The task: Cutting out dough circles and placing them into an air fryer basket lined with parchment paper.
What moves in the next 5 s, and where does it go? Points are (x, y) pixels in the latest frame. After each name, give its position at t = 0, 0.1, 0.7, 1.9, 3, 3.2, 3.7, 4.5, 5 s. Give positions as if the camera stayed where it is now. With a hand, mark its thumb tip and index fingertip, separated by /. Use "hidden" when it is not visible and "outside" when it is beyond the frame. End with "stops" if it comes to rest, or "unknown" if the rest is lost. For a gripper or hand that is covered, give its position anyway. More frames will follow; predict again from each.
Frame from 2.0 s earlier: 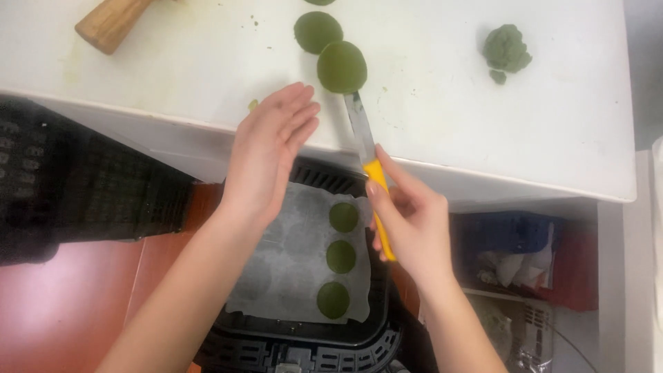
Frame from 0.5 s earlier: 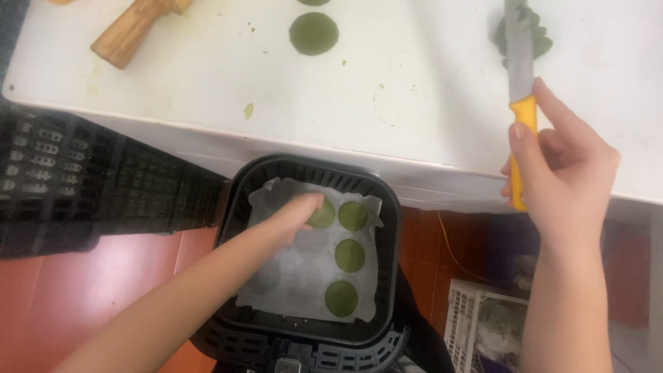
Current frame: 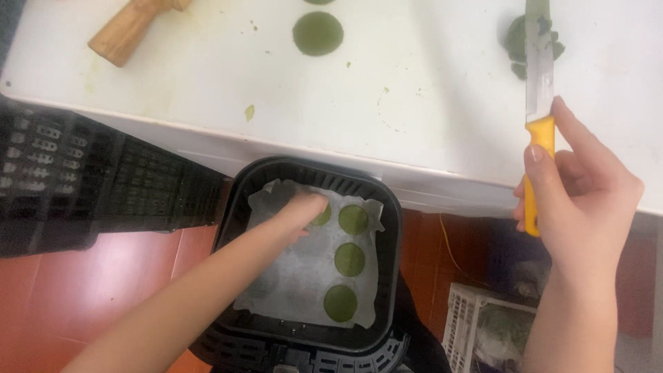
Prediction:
yellow-handled knife: (540, 106) (543, 102) (537, 103) (469, 134) (436, 133) (435, 129) (386, 107) (350, 89) (337, 91)
green dough circle: (318, 33) (318, 33) (318, 33) (318, 33) (318, 33) (318, 33) (318, 33) (318, 33) (321, 19)
left hand: (324, 205)/(322, 199) (325, 204)/(323, 200) (331, 195)/(331, 198) (328, 222)/(319, 194) (288, 222)/(318, 195) (282, 222)/(314, 196) (277, 224)/(317, 202) (282, 233)/(321, 207) (286, 232)/(319, 204)
right hand: (532, 149)/(559, 102) (533, 150)/(559, 101) (531, 150)/(555, 104) (469, 173)/(484, 131) (440, 161)/(451, 122) (434, 157)/(442, 116) (387, 143)/(405, 100) (344, 124)/(364, 97) (336, 126)/(344, 100)

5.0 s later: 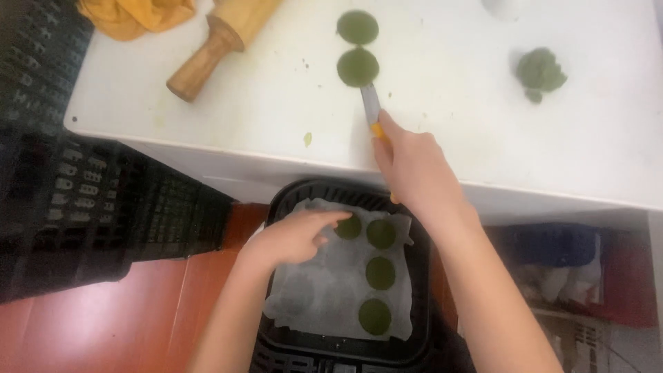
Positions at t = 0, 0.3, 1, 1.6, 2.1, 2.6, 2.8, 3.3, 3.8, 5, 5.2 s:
yellow-handled knife: (375, 124) (366, 145) (343, 188) (409, 230) (498, 92) (506, 91) (507, 94) (494, 100) (495, 94) (486, 95) (487, 95)
green dough circle: (357, 67) (345, 86) (298, 116) (278, 134) (340, 251) (340, 271) (342, 272) (344, 267) hidden (336, 270) (340, 273)
left hand: (320, 252)/(347, 224) (325, 253)/(342, 232) (254, 118)/(307, 109) (238, 118)/(285, 103) (356, 235)/(358, 244) (350, 256)/(336, 262) (349, 259)/(338, 266) (343, 272)/(336, 258) (339, 287)/(341, 263) (308, 306)/(328, 262) (323, 305)/(330, 264)
right hand: (377, 153)/(379, 132) (371, 159)/(373, 127) (354, 218)/(353, 170) (424, 258)/(414, 209) (499, 116)/(500, 82) (505, 109)/(506, 81) (507, 108)/(505, 84) (494, 116)/(492, 92) (496, 117)/(501, 86) (484, 120)/(490, 88) (485, 124)/(490, 90)

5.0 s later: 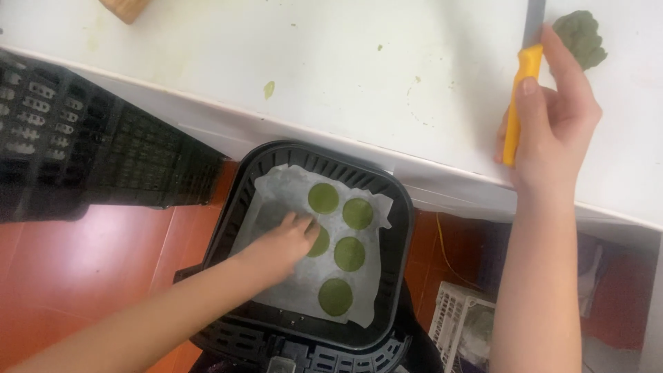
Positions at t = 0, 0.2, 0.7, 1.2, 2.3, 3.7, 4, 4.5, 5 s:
yellow-handled knife: (531, 50) (533, 50) (514, 47) (414, 22) (391, 39) (370, 29) (381, 52) (375, 157) (477, 141)
green dough circle: outside outside outside outside outside outside outside (306, 41) (289, 83)
left hand: (286, 270)/(313, 228) (301, 271)/(315, 230) (297, 253)/(312, 231) (317, 249)/(340, 200) (262, 160)/(271, 125) (259, 82)/(300, 68) (265, 37)/(310, 29) (250, 42)/(312, 7) (232, 70)/(293, 44)
right hand: (522, 83)/(539, 41) (522, 89)/(539, 44) (511, 74)/(534, 28) (411, 44)/(433, 10) (397, 67)/(401, 28) (362, 58)/(378, 25) (375, 91)/(390, 49) (375, 195)/(389, 136) (467, 184)/(485, 136)

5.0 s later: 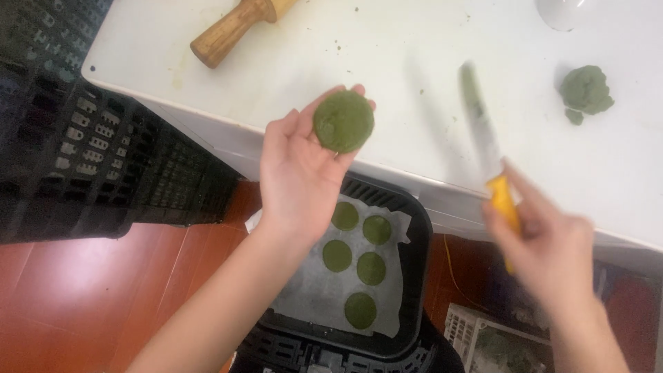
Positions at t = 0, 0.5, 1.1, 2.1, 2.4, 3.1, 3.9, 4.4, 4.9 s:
yellow-handled knife: (494, 171) (517, 105) (519, 107) (519, 109) (518, 110) (504, 109) (520, 121) (514, 120) (520, 122)
green dough circle: (343, 121) (379, 200) (388, 226) (382, 229) (375, 240) (334, 282) (334, 296) stops
left hand: (293, 109)/(342, 86) (368, 187)/(391, 167) (380, 215)/(403, 196) (379, 231)/(397, 206) (357, 230)/(386, 217) (351, 254)/(336, 278) (348, 276)/(321, 298) (348, 287)/(325, 304) (336, 296)/(332, 291)
right hand: (486, 209)/(502, 167) (507, 138)/(530, 96) (512, 137)/(534, 94) (512, 141)/(533, 97) (512, 140)/(531, 97) (498, 137)/(514, 99) (506, 141)/(519, 127) (505, 141)/(518, 112) (505, 143)/(518, 122)

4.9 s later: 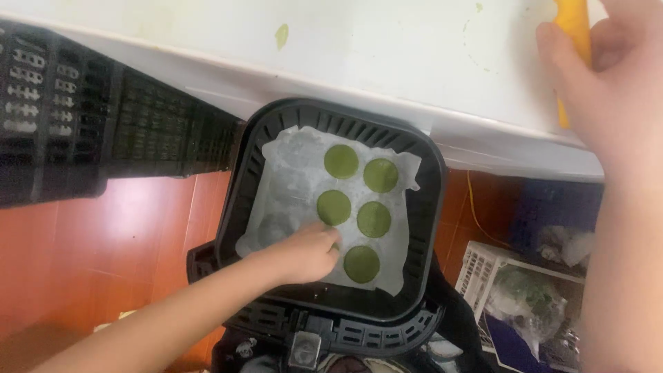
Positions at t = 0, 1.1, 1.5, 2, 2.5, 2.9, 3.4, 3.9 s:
yellow-handled knife: (572, 10) (559, 18) (559, 15) (555, 20) (563, 26) (562, 28) (539, 7) outside
left hand: (335, 254)/(332, 248) (313, 262)/(330, 241) (324, 247)/(337, 228) (317, 247)/(341, 233) (319, 258)/(339, 239) (308, 275)/(341, 245) (303, 278)/(326, 256) (265, 285)/(308, 237)
right hand: (547, 45)/(568, 12) (542, 50)/(553, 43) (544, 50)/(555, 66) (537, 47)/(549, 67) (539, 40)/(538, 52) (535, 40)/(535, 53) (532, 54)/(554, 37) outside

